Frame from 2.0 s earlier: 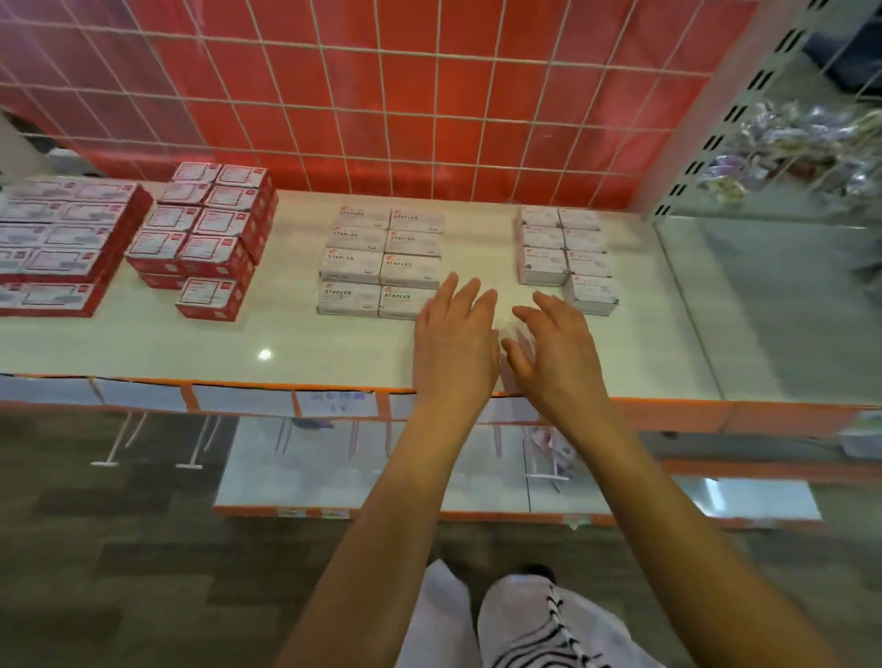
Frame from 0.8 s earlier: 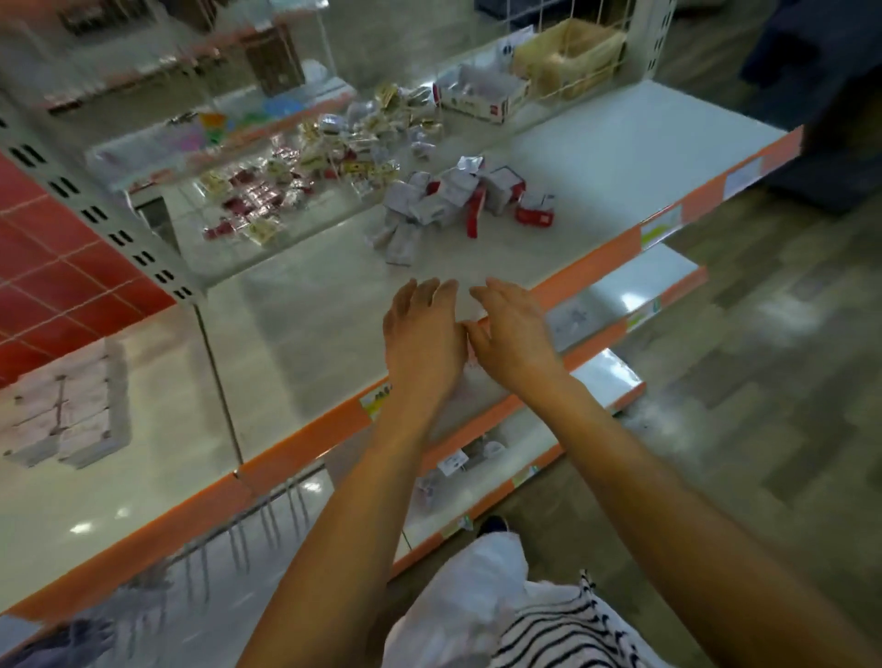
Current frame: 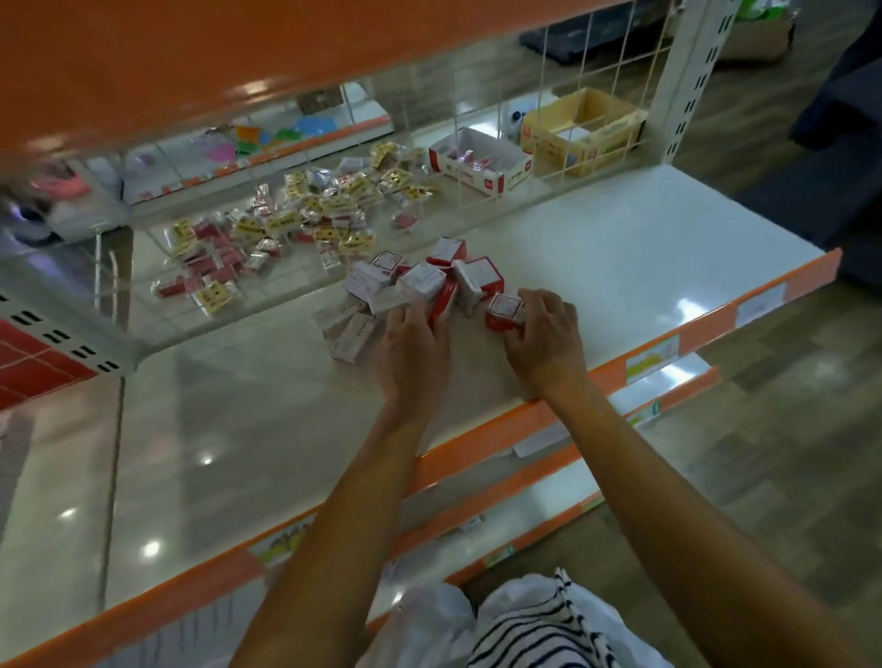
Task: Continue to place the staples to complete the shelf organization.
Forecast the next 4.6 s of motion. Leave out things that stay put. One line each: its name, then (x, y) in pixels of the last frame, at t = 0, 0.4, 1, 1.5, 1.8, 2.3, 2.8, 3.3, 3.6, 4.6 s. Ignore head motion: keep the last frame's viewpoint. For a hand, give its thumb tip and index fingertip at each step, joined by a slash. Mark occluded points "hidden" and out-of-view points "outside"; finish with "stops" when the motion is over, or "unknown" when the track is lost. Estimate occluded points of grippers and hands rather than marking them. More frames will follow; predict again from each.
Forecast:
flat red and white staple box: (442, 302) (459, 315) (371, 412) outside outside outside outside outside outside outside
chunky red and white box: (506, 313) (511, 319) (449, 368) (143, 587) outside outside outside outside outside outside
left hand: (441, 307)/(426, 307) (467, 326)/(436, 322) (357, 439)/(337, 399) outside/(49, 623) outside outside outside outside outside outside
right hand: (509, 326)/(523, 292) (519, 328)/(515, 301) (459, 370)/(441, 336) (196, 556)/(163, 525) outside outside outside outside outside outside

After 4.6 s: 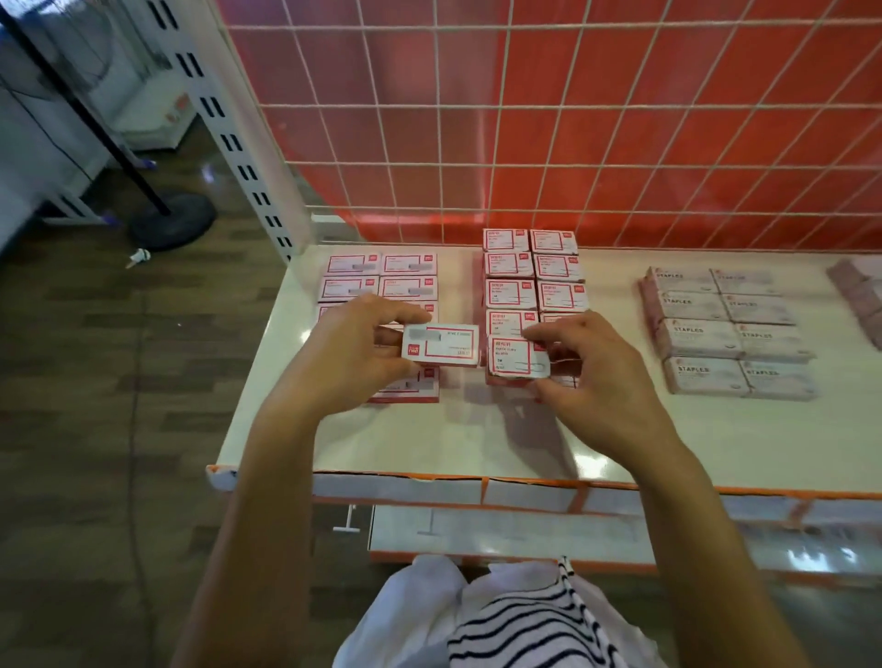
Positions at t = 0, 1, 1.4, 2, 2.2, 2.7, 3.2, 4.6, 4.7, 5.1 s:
flat red and white staple box: (441, 344) (410, 349) (380, 290) (397, 353) (393, 381) (388, 378) (386, 380) hidden hidden hidden
chunky red and white box: (518, 358) (508, 376) (522, 376) stops
left hand: (434, 359)/(434, 309) (399, 370)/(401, 322) (398, 327)/(367, 286) (355, 352)/(356, 344) (335, 336)/(336, 325) (363, 361)/(354, 333) (373, 366)/(372, 343) outside outside outside
right hand: (524, 376)/(522, 326) (501, 367)/(505, 348) (384, 318)/(396, 271) (405, 373)/(406, 323) (412, 389)/(396, 345) (406, 383)/(400, 352) (410, 380)/(409, 349) outside outside outside

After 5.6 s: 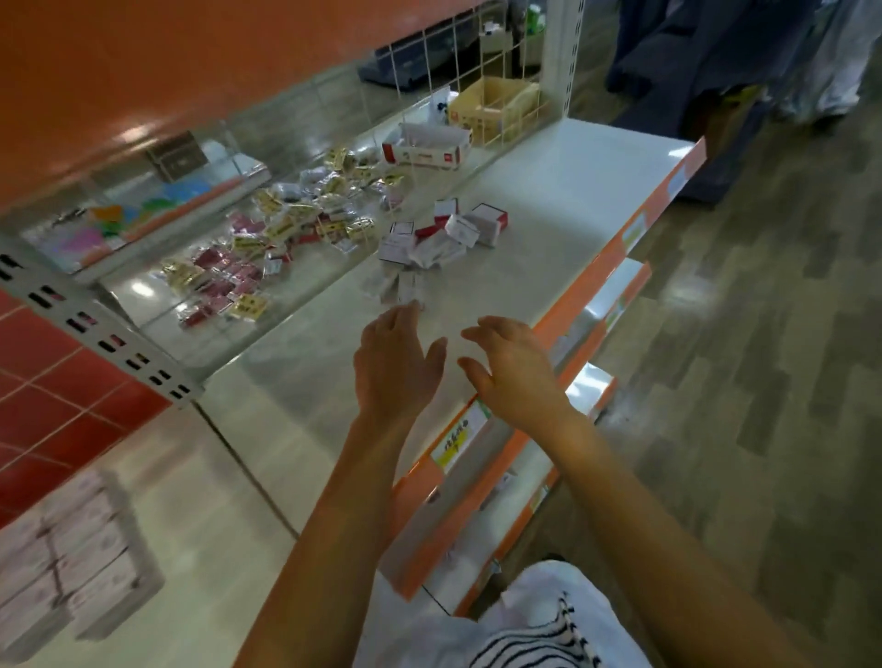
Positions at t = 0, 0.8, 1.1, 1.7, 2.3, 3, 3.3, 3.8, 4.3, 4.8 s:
flat white staples box: (411, 288) (413, 280) (414, 284) (368, 358) (209, 602) outside outside outside outside outside
small white box: (462, 231) (466, 219) (464, 228) (414, 302) (278, 527) outside outside outside outside outside
left hand: (440, 337)/(416, 303) (426, 286)/(392, 278) (421, 297)/(396, 274) (373, 381)/(341, 357) (224, 646)/(164, 611) outside outside outside outside outside
right hand: (460, 353)/(464, 321) (474, 241)/(454, 211) (462, 250)/(454, 225) (420, 326)/(392, 297) (303, 521)/(266, 487) outside outside outside outside outside

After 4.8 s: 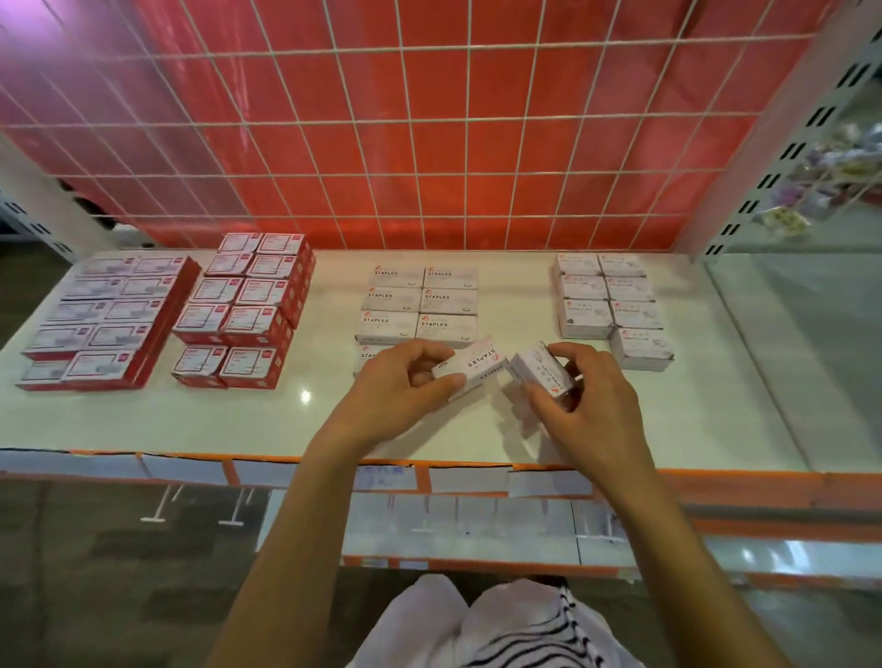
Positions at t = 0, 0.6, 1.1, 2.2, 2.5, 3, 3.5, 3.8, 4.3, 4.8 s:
flat white staples box: (469, 366) (508, 397) (504, 377) (493, 358) (492, 365) (431, 365) (387, 360) (382, 359) (383, 356) (375, 354)
small white box: (542, 372) (557, 368) (561, 372) (546, 359) (553, 354) (546, 358) (514, 368) (505, 369) (508, 372) (544, 342)
left hand: (461, 376)/(455, 354) (512, 402)/(523, 345) (515, 403)/(509, 355) (519, 373)/(515, 352) (490, 394)/(503, 346) (420, 389)/(425, 346) (375, 381)/(367, 335) (369, 375)/(362, 332) (375, 368)/(354, 330) (486, 342)/(491, 327)
right hand: (526, 381)/(546, 342) (541, 375)/(559, 338) (543, 380)/(561, 338) (532, 370)/(545, 325) (542, 362)/(553, 322) (534, 369)/(547, 326) (505, 379)/(515, 335) (493, 380)/(508, 336) (498, 386)/(511, 340) (526, 355)/(557, 322)

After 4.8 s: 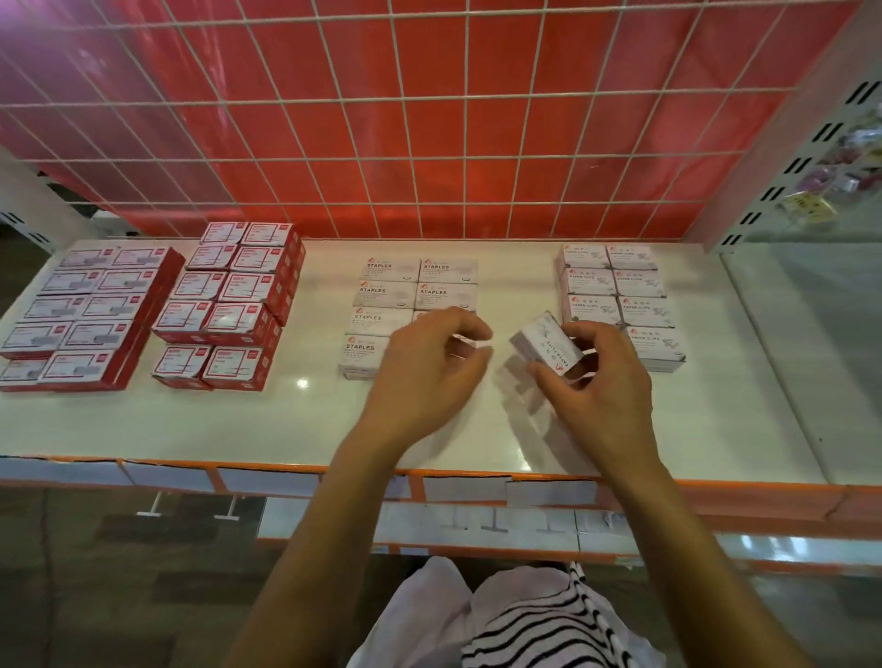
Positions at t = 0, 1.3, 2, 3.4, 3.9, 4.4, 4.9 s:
small white box: (547, 344) (597, 353) (604, 346) stops
left hand: (485, 346)/(490, 331) (594, 369)/(583, 322) (592, 359)/(563, 305) outside outside outside outside
right hand: (527, 359)/(561, 323) (648, 381)/(685, 332) (668, 397)/(685, 346) outside outside outside outside

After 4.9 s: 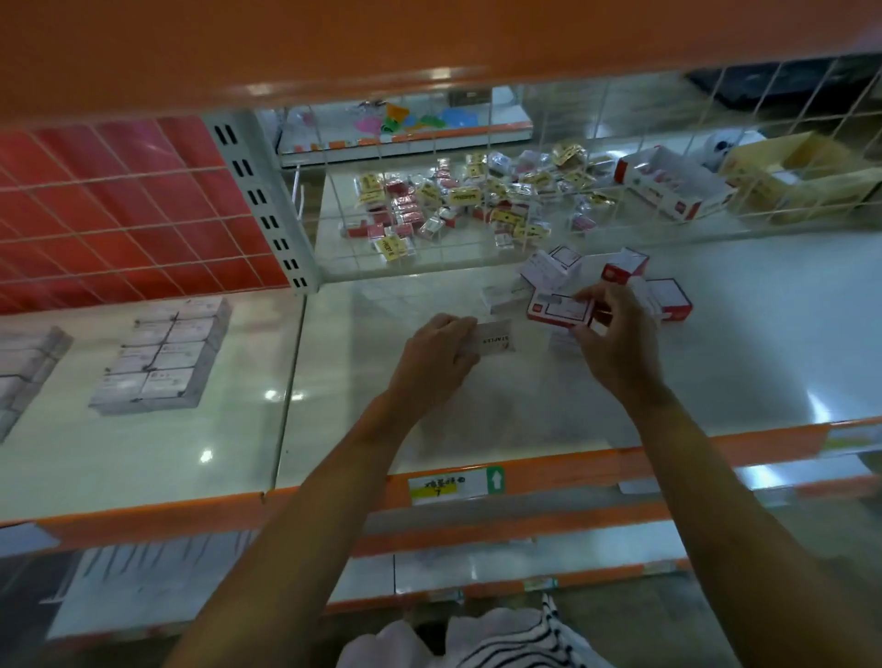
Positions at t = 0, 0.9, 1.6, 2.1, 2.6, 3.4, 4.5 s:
flat white staples box: (488, 337) (3, 490) outside outside outside outside outside
flat red and white staple box: (561, 310) (65, 463) outside outside outside outside outside
left hand: (472, 352)/(470, 318) (31, 506)/(16, 456) outside outside outside outside outside
right hand: (576, 330)/(578, 301) (156, 460)/(124, 423) outside outside outside outside outside

